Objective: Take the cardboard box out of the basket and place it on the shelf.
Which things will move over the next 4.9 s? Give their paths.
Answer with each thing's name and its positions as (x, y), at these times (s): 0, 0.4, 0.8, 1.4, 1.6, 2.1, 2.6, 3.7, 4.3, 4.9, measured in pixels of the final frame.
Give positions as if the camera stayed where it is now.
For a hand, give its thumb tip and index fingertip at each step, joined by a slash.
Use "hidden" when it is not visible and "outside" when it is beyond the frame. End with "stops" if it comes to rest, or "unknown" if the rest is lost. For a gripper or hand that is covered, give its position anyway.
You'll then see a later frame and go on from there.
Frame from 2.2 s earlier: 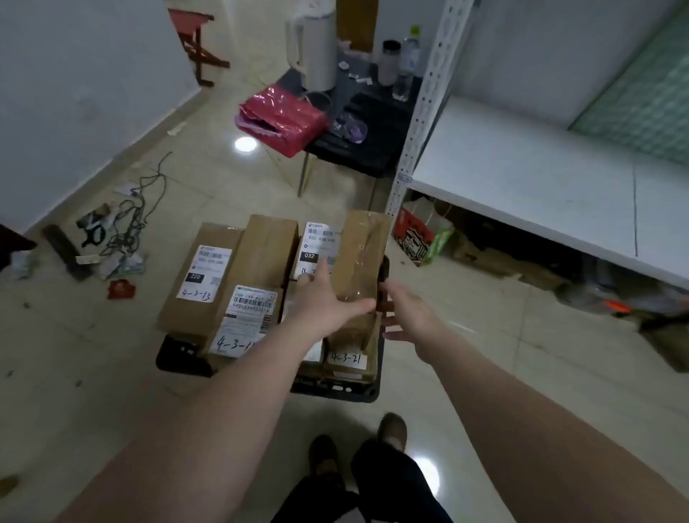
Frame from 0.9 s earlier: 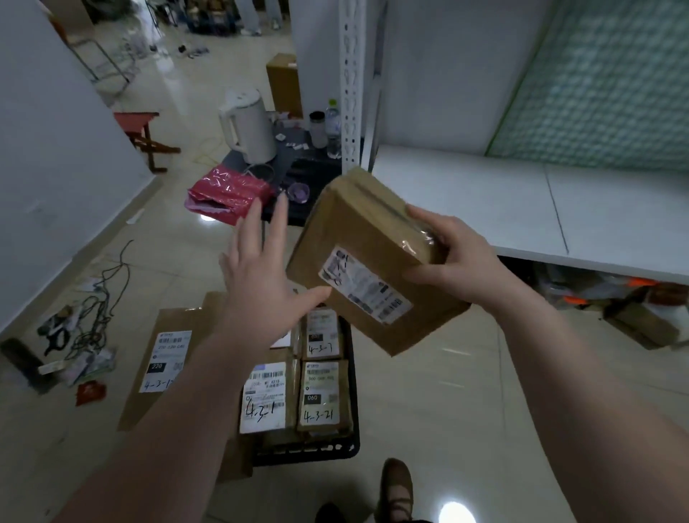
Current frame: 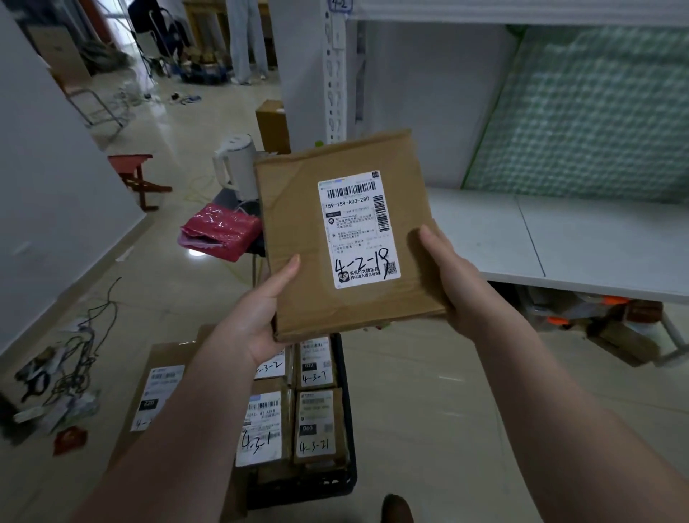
large flat cardboard box marked 4-2-19: (350, 234) (361, 244) (380, 205) (493, 39) outside outside outside outside outside outside
left hand: (306, 259)/(318, 264) (310, 265)/(330, 271) (329, 214)/(333, 218) (471, 52)/(427, 57) outside outside outside (406, 6)/outside (404, 17)/outside (361, 188)/(363, 199)
right hand: (414, 226)/(417, 219) (423, 241)/(404, 246) (438, 206)/(427, 208) (579, 28)/(567, 26) outside outside outside outside outside (438, 166)/(435, 178)

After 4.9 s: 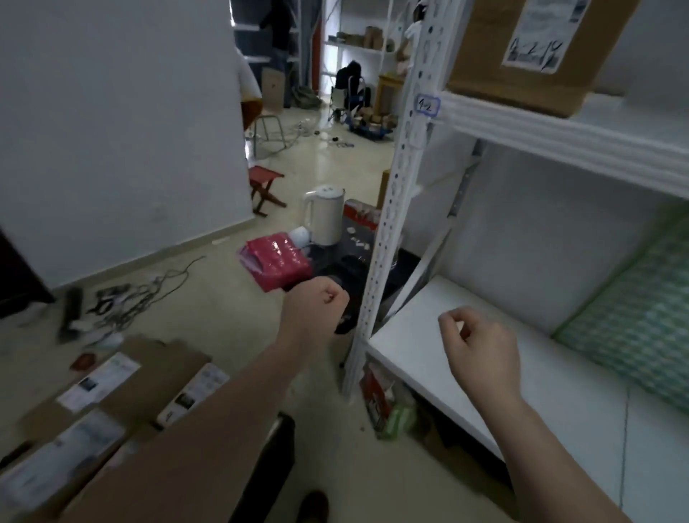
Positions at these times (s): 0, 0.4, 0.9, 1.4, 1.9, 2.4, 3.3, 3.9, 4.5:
small cardboard box marked 4-3-1: hidden (149, 475) (149, 475) (149, 475) (161, 471) (162, 452) (302, 475) (395, 455) (412, 354)
left hand: (340, 292)/(335, 305) (140, 427)/(141, 431) outside (51, 461)/(63, 436) (54, 458)/(66, 430) (104, 458)/(155, 409) (217, 512)/(290, 432) (373, 458)/(381, 444) (397, 344)/(404, 339)
right hand: (447, 312)/(438, 324) (314, 433)/(311, 448) (152, 456)/(184, 443) (100, 470)/(190, 445) (107, 473)/(194, 446) (126, 428)/(219, 417) (328, 468)/(281, 445) (401, 489)/(402, 452) (409, 359)/(417, 361)

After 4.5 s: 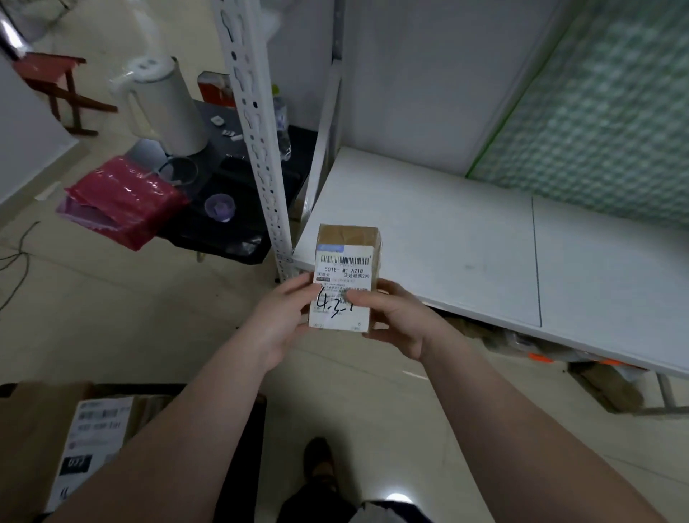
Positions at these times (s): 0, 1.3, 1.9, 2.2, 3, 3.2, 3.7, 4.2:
small cardboard box marked 4-3-1: (344, 278) (321, 238) (316, 232) (316, 230) stops
left hand: (322, 284)/(329, 274) (317, 278)/(311, 268) (325, 284)/(309, 260) (326, 282)/(309, 259) (320, 279)/(309, 253) (320, 279)/(309, 254) (320, 280)/(310, 254) (316, 272)/(317, 279)
right hand: (344, 297)/(353, 286) (330, 249)/(341, 228) (329, 249)/(336, 230) (330, 250)/(329, 238) (330, 247)/(329, 234) (329, 248)/(327, 236) (331, 246)/(329, 238) (348, 265)/(343, 263)

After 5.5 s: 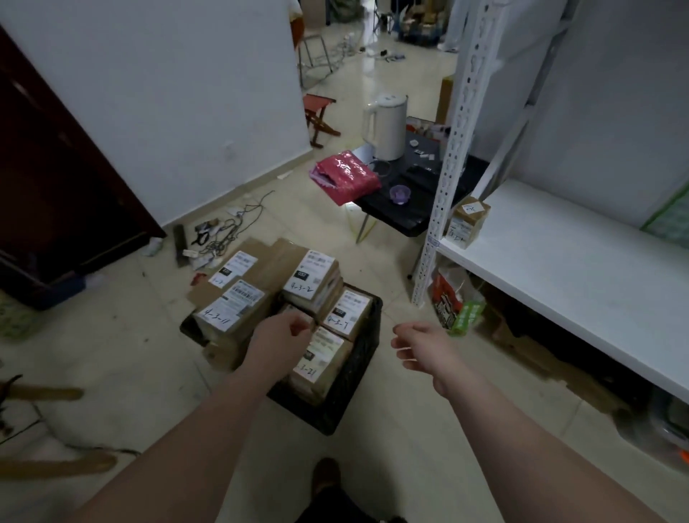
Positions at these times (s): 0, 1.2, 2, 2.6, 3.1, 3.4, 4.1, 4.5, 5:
cardboard box marked 4-3-11: (230, 312) (213, 301) (211, 223) (133, 162) (144, 213) (183, 243) (481, 417) (540, 357) (553, 228)
left hand: (309, 326)/(311, 326) (205, 307)/(209, 303) (197, 228)/(221, 226) (120, 185)/(182, 168) (157, 218)/(199, 224) (194, 238)/(244, 257) (441, 394)/(472, 392) (494, 341)/(516, 348) (514, 235)/(527, 242)
right hand: (400, 331)/(393, 334) (242, 313)/(248, 325) (243, 243)/(262, 259) (170, 196)/(210, 196) (189, 244)/(201, 240) (223, 274)/(234, 268) (507, 464)/(530, 416) (553, 400)/(576, 360) (557, 258)/(581, 241)

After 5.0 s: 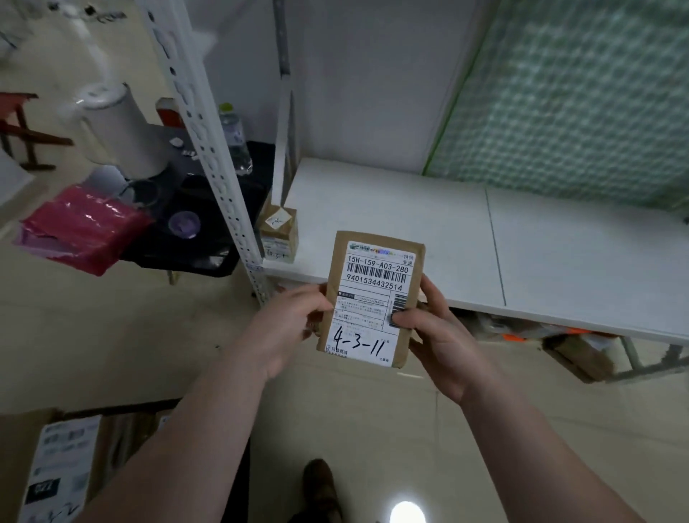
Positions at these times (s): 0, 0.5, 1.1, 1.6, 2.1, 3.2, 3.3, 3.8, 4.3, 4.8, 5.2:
cardboard box marked 4-3-11: (371, 300) (326, 231) (320, 262) (319, 256) (317, 242) (313, 238) stops
left hand: (330, 304)/(349, 303) (303, 242)/(313, 228) (298, 276)/(296, 265) (326, 296)/(314, 274) (324, 291)/(315, 268) (320, 295)/(310, 266) (317, 293)/(307, 269) (279, 296)/(284, 290) (244, 482)/(249, 469) outside outside
right hand: (390, 324)/(401, 270) (336, 269)/(346, 226) (322, 287)/(337, 247) (320, 275)/(337, 246) (323, 258)/(339, 237) (325, 268)/(339, 248) (332, 269)/(343, 251) (330, 266)/(323, 265) (342, 392)/(341, 406) outside outside

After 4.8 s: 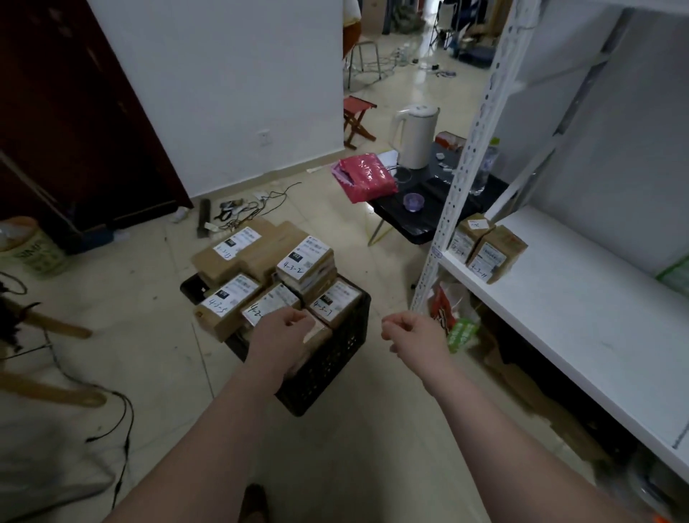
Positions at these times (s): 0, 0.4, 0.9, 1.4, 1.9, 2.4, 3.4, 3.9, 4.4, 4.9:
small cardboard box marked 4-3-2: (306, 263) (306, 263) (306, 263) (306, 263) (311, 255) (306, 231) (225, 180) (229, 184) (285, 250) (378, 340)
left hand: (311, 316)/(315, 320) (146, 319)/(146, 326) (162, 302)/(166, 301) (200, 237)/(203, 236) (231, 236)/(234, 235) (248, 218)/(256, 219) (190, 171)/(232, 179) (201, 172)/(237, 182) (264, 240)/(298, 243) (360, 331)/(387, 315)
right hand: (384, 324)/(378, 325) (263, 345)/(257, 348) (260, 329)/(258, 327) (285, 256)/(321, 260) (283, 257)/(331, 260) (285, 226)/(320, 244) (215, 176)/(262, 170) (219, 182)/(267, 169) (272, 245)/(331, 234) (355, 353)/(406, 343)

